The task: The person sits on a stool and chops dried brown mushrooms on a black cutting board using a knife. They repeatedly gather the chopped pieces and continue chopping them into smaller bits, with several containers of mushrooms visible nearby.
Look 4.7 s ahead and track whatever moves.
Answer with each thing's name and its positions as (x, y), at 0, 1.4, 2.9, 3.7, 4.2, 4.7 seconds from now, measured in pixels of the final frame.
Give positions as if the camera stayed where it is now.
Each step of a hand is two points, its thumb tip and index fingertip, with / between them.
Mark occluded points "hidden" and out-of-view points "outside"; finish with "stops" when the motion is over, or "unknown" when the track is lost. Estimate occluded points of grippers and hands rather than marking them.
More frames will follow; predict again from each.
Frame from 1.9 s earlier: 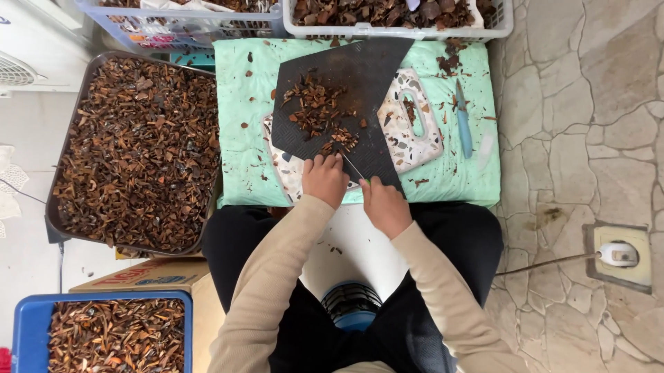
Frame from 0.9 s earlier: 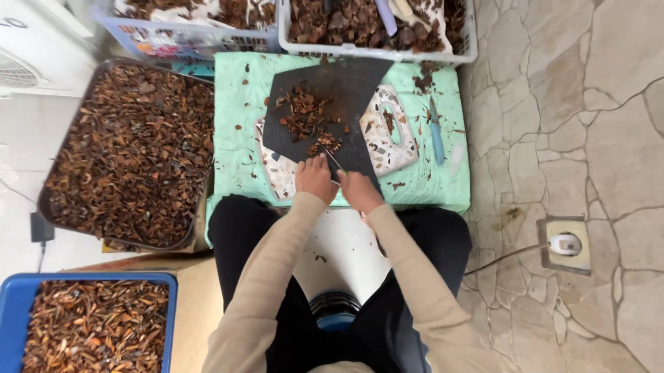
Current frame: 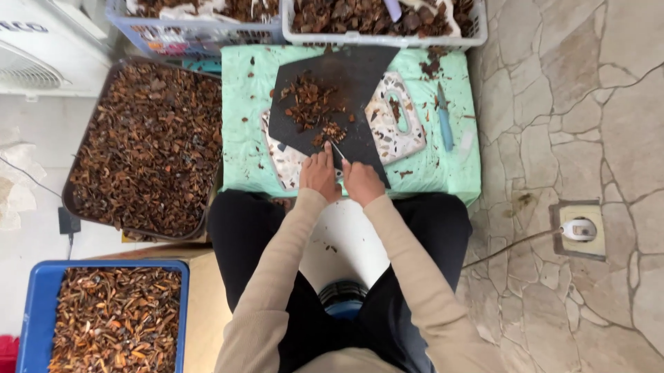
left hand: (337, 188)/(328, 144) (330, 182)/(325, 142) (330, 174)/(326, 146) (323, 172)/(326, 143) stops

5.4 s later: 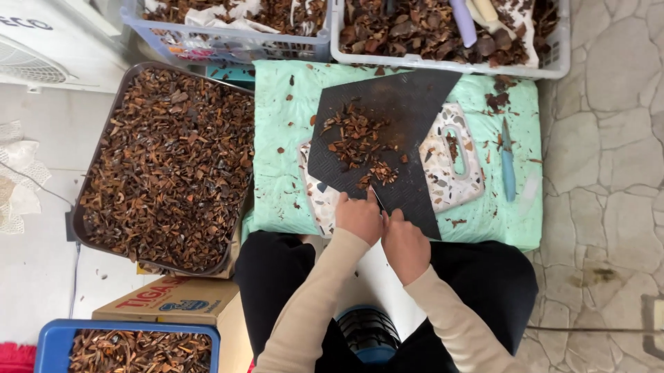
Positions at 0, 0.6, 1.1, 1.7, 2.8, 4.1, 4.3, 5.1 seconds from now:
green-handled knife: (382, 208) (384, 204) (386, 202) (395, 211) (404, 214) (405, 214) (404, 218) (415, 214)
left hand: (378, 218)/(371, 191) (377, 211)/(369, 188) (378, 216)/(369, 190) (377, 215)/(370, 190) (361, 190)/(359, 181) (361, 180)/(358, 176) (360, 179)/(357, 175) (372, 193)/(368, 182)
right hand: (384, 218)/(395, 227) (385, 212)/(396, 222) (388, 209)/(396, 219) (398, 218)/(406, 234) (402, 221)/(408, 228) (402, 223)/(411, 223) (399, 227)/(409, 225) (410, 222)/(420, 224)

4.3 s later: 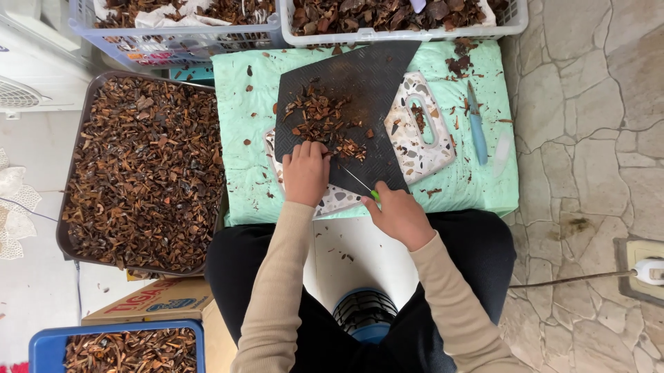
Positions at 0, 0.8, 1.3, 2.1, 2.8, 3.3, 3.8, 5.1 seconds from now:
green-handled knife: (371, 192) (381, 186) (377, 189) (386, 188) (377, 193) (380, 187) (373, 193) (378, 190)
left hand: (326, 159)/(322, 155) (340, 172)/(334, 161) (332, 162)/(330, 160) (347, 174)/(343, 172) (346, 172)/(344, 171) (344, 172)/(343, 172) (344, 173)/(344, 172) (339, 170)/(337, 169)
right hand: (366, 201)/(378, 198) (376, 194)/(388, 196) (373, 198)/(385, 199) (385, 193)/(393, 199) (375, 199)/(383, 202) (379, 192)/(389, 202) (372, 196)/(383, 206) (376, 192)/(386, 208)

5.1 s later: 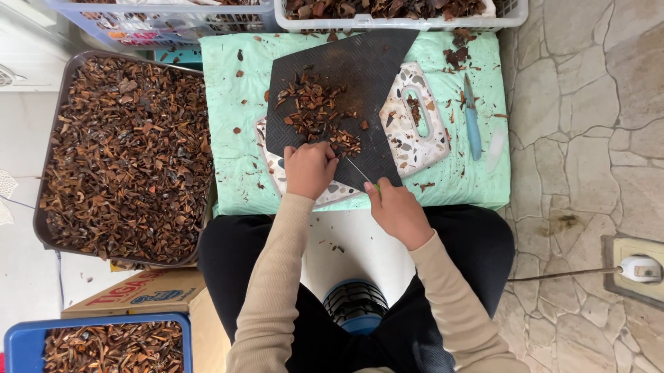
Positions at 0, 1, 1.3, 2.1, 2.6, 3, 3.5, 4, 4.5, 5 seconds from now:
green-handled knife: (371, 183) (369, 175) (367, 177) (351, 183) (362, 181) (361, 183) (360, 187) (353, 186) (361, 182) (368, 184)
left hand: (332, 162)/(330, 160) (328, 165)/(329, 164) (329, 161)/(332, 159) (330, 166)/(329, 166) (335, 168)/(332, 160) (334, 165)/(332, 162) (332, 165)/(331, 165) (331, 164)/(330, 166) (315, 164)/(312, 163) (312, 157)/(311, 153)
right hand: (369, 185)/(379, 202) (369, 180)/(379, 193) (366, 181)/(374, 192) (349, 187)/(358, 195) (360, 185)/(369, 200) (357, 186)/(366, 204) (358, 189)/(368, 198) (352, 188)/(363, 194) (359, 190)/(371, 194) (369, 192)/(376, 190)

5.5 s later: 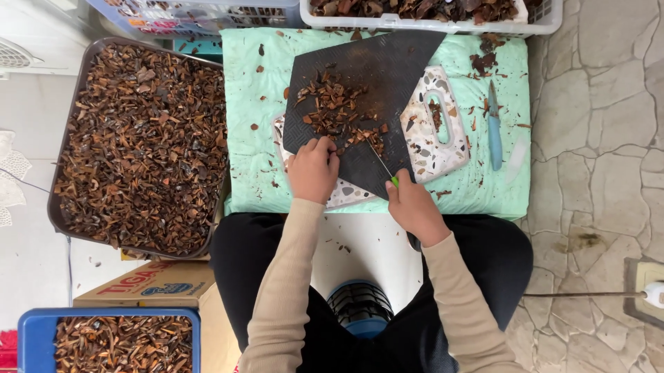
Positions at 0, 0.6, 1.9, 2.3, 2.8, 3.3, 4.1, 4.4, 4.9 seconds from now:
green-handled knife: (391, 176) (363, 173) (362, 174) (357, 174) (354, 170) (358, 174) (354, 174) (352, 171) (357, 176)
right hand: (390, 184)/(394, 187) (376, 198)/(362, 172) (375, 203)/(361, 173) (368, 202)/(356, 173) (365, 196)/(352, 168) (371, 200)/(357, 174) (364, 197)/(352, 171) (362, 197)/(351, 168) (369, 201)/(357, 175)

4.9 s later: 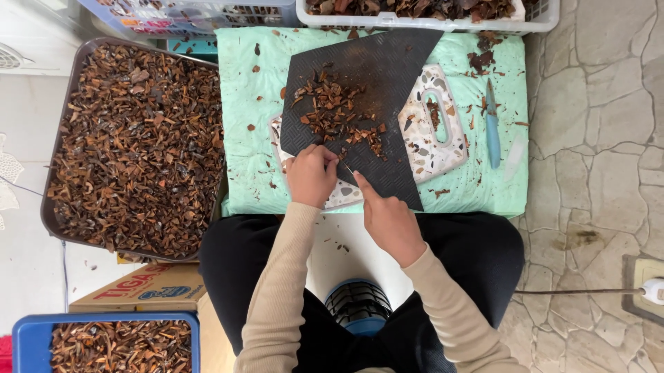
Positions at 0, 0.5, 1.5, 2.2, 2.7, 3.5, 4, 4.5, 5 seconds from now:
green-handled knife: (357, 177) (352, 175) (362, 173) (372, 174) (378, 173) (368, 165) (373, 167) (354, 173) (360, 168)
left hand: (333, 163)/(332, 163) (332, 163)/(330, 162) (320, 151)/(324, 148) (342, 205)/(358, 167) (332, 171)/(328, 168) (305, 138)/(300, 135) (329, 133)/(331, 133) (308, 132)/(307, 128) (309, 142)/(305, 135)
right hand: (368, 202)/(357, 176) (364, 201)/(351, 175) (371, 199)/(360, 170) (379, 195)/(368, 169) (386, 200)/(376, 171) (378, 185)/(366, 162) (377, 183)/(368, 163) (359, 186)/(351, 167) (365, 177)/(355, 161)

